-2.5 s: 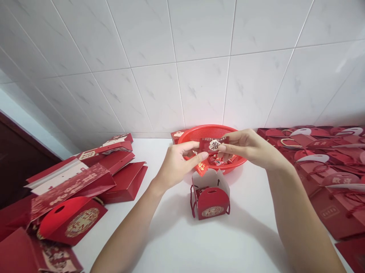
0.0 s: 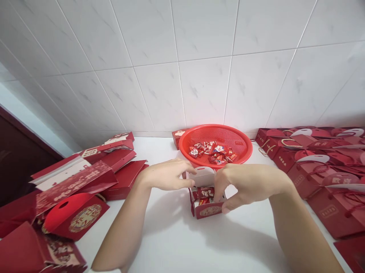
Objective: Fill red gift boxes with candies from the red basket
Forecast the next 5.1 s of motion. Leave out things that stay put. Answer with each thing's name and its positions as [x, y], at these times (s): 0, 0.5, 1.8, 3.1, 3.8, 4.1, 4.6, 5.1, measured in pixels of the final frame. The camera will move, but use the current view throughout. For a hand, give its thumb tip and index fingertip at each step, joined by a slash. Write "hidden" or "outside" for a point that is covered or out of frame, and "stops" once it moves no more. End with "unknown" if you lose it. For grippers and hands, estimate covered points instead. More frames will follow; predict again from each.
red gift box with round gold emblem: [206, 199] [206, 201] [208, 199] [207, 202] [209, 201] [216, 198] [214, 196] [201, 193]
left hand: [196, 182]/[199, 178] [200, 181]/[214, 176] [203, 193]/[202, 191] [202, 198]/[202, 187] [205, 181]/[211, 167] [207, 162]/[210, 152] [201, 157]/[201, 149] [199, 158]/[196, 154]
right hand: [222, 213]/[221, 213] [215, 224]/[211, 210] [218, 190]/[220, 182] [210, 182]/[206, 180] [209, 197]/[205, 191] [214, 173]/[212, 169] [232, 184]/[241, 182] [229, 190]/[233, 194]

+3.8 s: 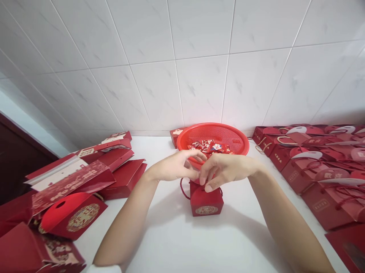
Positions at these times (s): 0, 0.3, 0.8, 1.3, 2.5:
red gift box with round gold emblem: [206, 197] [212, 193] [209, 191] [197, 190] [210, 187]
left hand: [203, 178]/[208, 165] [205, 160]/[207, 150] [198, 154]/[198, 147] [196, 156]/[194, 152] [209, 176]/[213, 138]
right hand: [207, 193]/[203, 188] [211, 170]/[210, 167] [229, 181]/[238, 178] [226, 187]/[229, 190] [204, 156]/[199, 147]

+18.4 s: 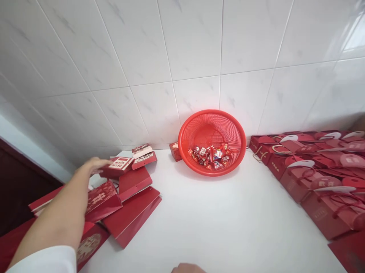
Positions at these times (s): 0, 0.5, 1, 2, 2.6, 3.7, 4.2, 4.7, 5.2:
red gift box with cream label and white interior: hidden [145, 145] [217, 207] [217, 221] [213, 218] [200, 216] stops
red plastic basket: [212, 143] [212, 143] [213, 142] [218, 160] stops

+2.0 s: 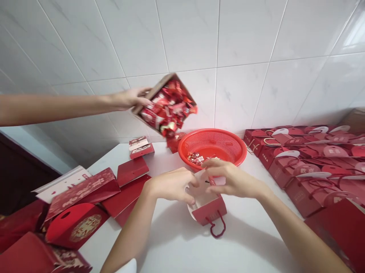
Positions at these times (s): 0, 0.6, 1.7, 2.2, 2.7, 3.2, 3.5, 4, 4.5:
red gift box with cream label and white interior: [206, 202] [204, 200] [192, 199] stops
left hand: [195, 203]/[195, 197] [187, 193]/[197, 177] [196, 158]/[197, 158] [200, 169]/[202, 168] [198, 168]/[200, 167] [202, 167]/[204, 165] [209, 167]/[204, 165] [201, 141]/[198, 151] [203, 148]/[208, 141]
right hand: [206, 189]/[199, 180] [219, 200]/[210, 189] [220, 165]/[216, 167] [215, 164]/[213, 163] unknown

